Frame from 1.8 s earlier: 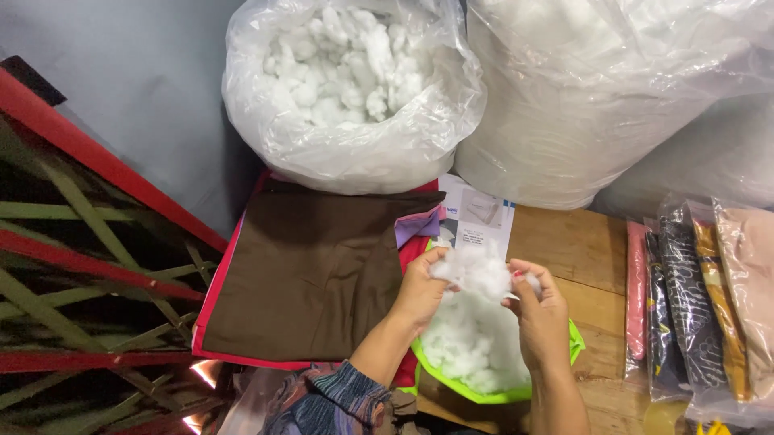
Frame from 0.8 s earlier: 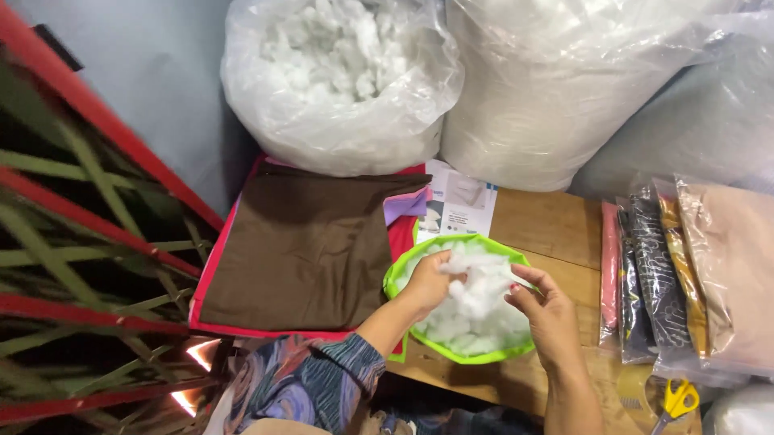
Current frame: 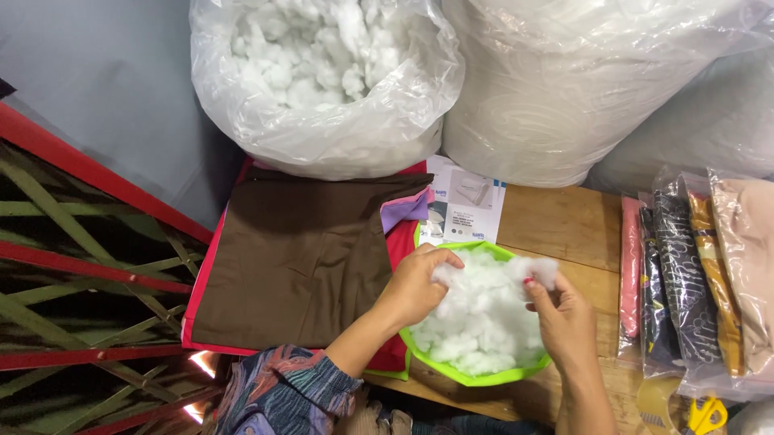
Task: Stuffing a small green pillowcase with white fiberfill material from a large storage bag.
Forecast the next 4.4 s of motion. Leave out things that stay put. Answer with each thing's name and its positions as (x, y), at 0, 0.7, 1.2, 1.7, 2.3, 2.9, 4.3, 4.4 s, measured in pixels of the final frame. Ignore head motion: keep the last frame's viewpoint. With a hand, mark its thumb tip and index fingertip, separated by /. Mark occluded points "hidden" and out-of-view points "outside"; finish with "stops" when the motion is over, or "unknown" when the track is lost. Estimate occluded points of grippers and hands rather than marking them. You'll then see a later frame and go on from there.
handful of white fiberfill: (484, 275) (460, 278) (436, 257) (470, 290) (435, 253) (425, 253) (448, 278) (450, 278)
left hand: (439, 286)/(460, 272) (454, 278)/(458, 266) (448, 264)/(449, 242) (496, 325)/(485, 262) (449, 267)/(452, 242) (443, 269)/(446, 242) (452, 291)/(457, 270) (451, 290)/(456, 269)
right hand: (530, 283)/(528, 269) (478, 304)/(482, 276) (494, 298)/(505, 265) (487, 280)/(490, 269) (476, 303)/(473, 276) (480, 332)/(473, 313) (481, 308)/(478, 282) (485, 306)/(481, 283)

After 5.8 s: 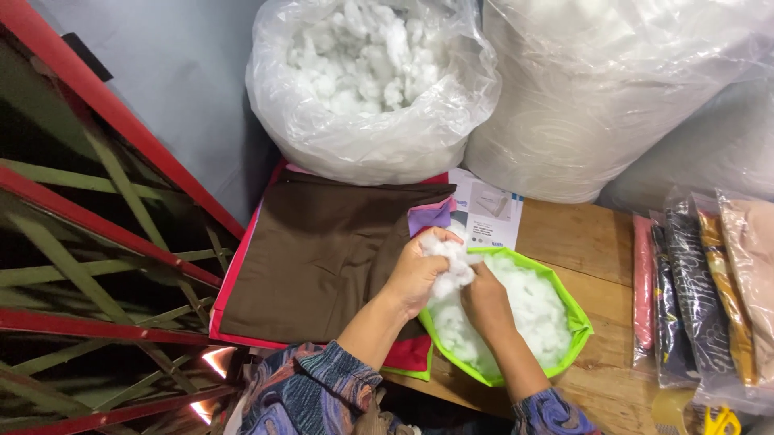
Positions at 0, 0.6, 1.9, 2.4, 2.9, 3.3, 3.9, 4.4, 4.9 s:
handful of white fiberfill: (449, 261) (448, 265) (485, 295) (479, 289) (486, 290) (490, 291) (491, 281) (492, 277) (497, 283)
left hand: (450, 271)/(460, 241) (452, 279)/(461, 256) (477, 308)/(507, 282) (486, 298)/(485, 280) (487, 308)/(500, 281) (497, 311)/(503, 288) (500, 285)/(479, 279) (493, 276)/(479, 269) (500, 302)/(471, 281)
right hand: (466, 282)/(463, 276) (476, 299)/(492, 271) (534, 296)/(523, 296) (496, 315)/(501, 283) (511, 311)/(511, 286) (512, 302)/(512, 281) (509, 299)/(510, 291) (544, 292)/(550, 279) (516, 301)/(528, 277)

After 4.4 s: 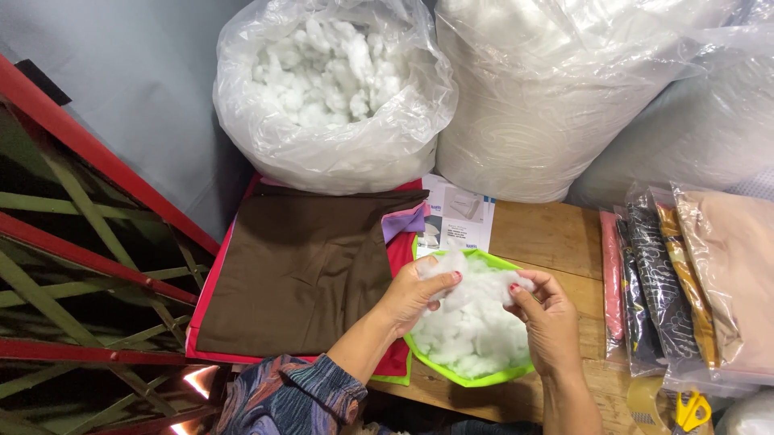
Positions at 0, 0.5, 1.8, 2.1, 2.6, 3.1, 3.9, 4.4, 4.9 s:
handful of white fiberfill: (462, 277) (467, 282) (425, 251) (432, 255) (462, 273) (439, 252) (427, 242) (428, 247) (450, 267)
left hand: (461, 276)/(448, 270) (470, 301)/(442, 282) (443, 275)/(414, 259) (454, 279)/(429, 262) (471, 294)/(443, 275) (462, 269)/(450, 255) (453, 257)/(439, 246) (452, 263)/(438, 252) (452, 271)/(457, 263)
right hand: (513, 288)/(518, 276) (486, 299)/(497, 275) (535, 284)/(539, 279) (498, 301)/(494, 292) (482, 304)/(481, 286) (450, 344)/(442, 337) (454, 337)/(471, 287) (433, 321)/(446, 279) (480, 292)/(474, 278)

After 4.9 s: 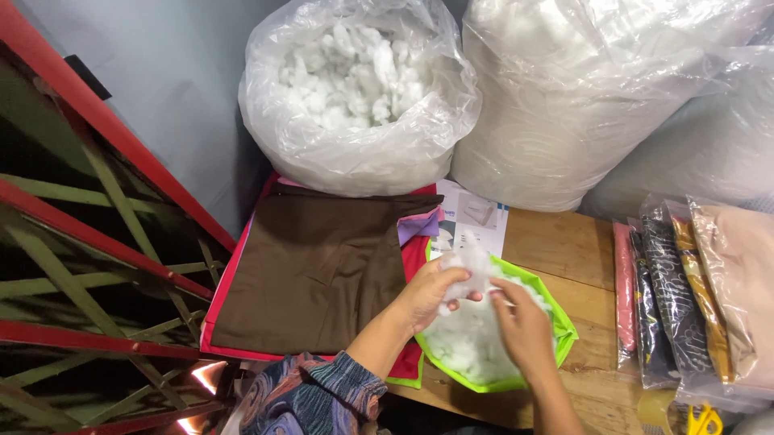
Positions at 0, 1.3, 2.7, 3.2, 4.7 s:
handful of white fiberfill: (467, 271) (492, 295) (454, 282) (460, 285) (485, 293)
left hand: (471, 274)/(476, 266) (490, 315)/(480, 311) (467, 290)/(458, 291) (475, 294)/(464, 294) (484, 309)/(490, 289)
right hand: (495, 297)/(489, 283) (501, 308)/(501, 281) (557, 302)/(553, 300) (529, 353)/(518, 350) (536, 297)/(536, 297)

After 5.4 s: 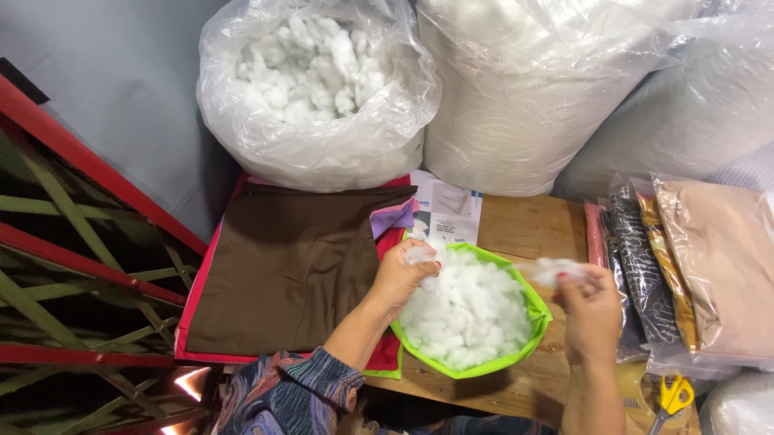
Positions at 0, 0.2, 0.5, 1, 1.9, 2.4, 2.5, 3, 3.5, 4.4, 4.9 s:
handful of white fiberfill: (421, 255) (425, 257) (423, 261) (431, 267) (467, 282) (417, 250) (420, 254) (410, 250) (406, 249) (428, 273) (459, 283)
left hand: (438, 267)/(432, 255) (442, 271)/(437, 254) (443, 275)/(440, 258) (444, 278)/(446, 265) (457, 298)/(467, 279) (430, 256)/(429, 241) (433, 259)/(433, 244) (425, 256)/(424, 243) (417, 250)/(417, 236) (439, 274)/(443, 261) (449, 291)/(459, 272)
right hand: (560, 277)/(574, 271) (504, 285)/(513, 281) (462, 303)/(470, 297) (476, 299)/(482, 276) (517, 272)/(518, 273) (503, 278)/(495, 270) (485, 276)/(478, 267) (453, 303)/(460, 282) (407, 299)/(414, 277) (455, 312)/(463, 285) (487, 290)/(485, 284)

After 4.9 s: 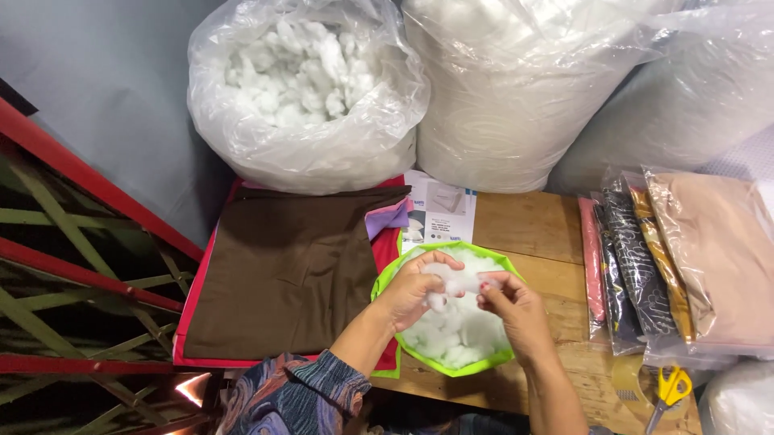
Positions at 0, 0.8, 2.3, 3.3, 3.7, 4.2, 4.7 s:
handful of white fiberfill: (455, 280) (453, 277) (420, 261) (426, 267) (447, 290) (449, 284) (457, 278)
left hand: (444, 289)/(454, 269) (447, 280)/(447, 263) (441, 266)/(435, 256) (448, 272)/(443, 264) (447, 282)/(456, 262) (445, 300)/(460, 264) (448, 288)/(457, 268)
right hand: (482, 287)/(480, 281) (517, 281)/(518, 278) (459, 351)/(452, 343) (451, 326)/(466, 287) (458, 301)/(457, 284) (454, 304)/(454, 283) (492, 285)/(495, 276)

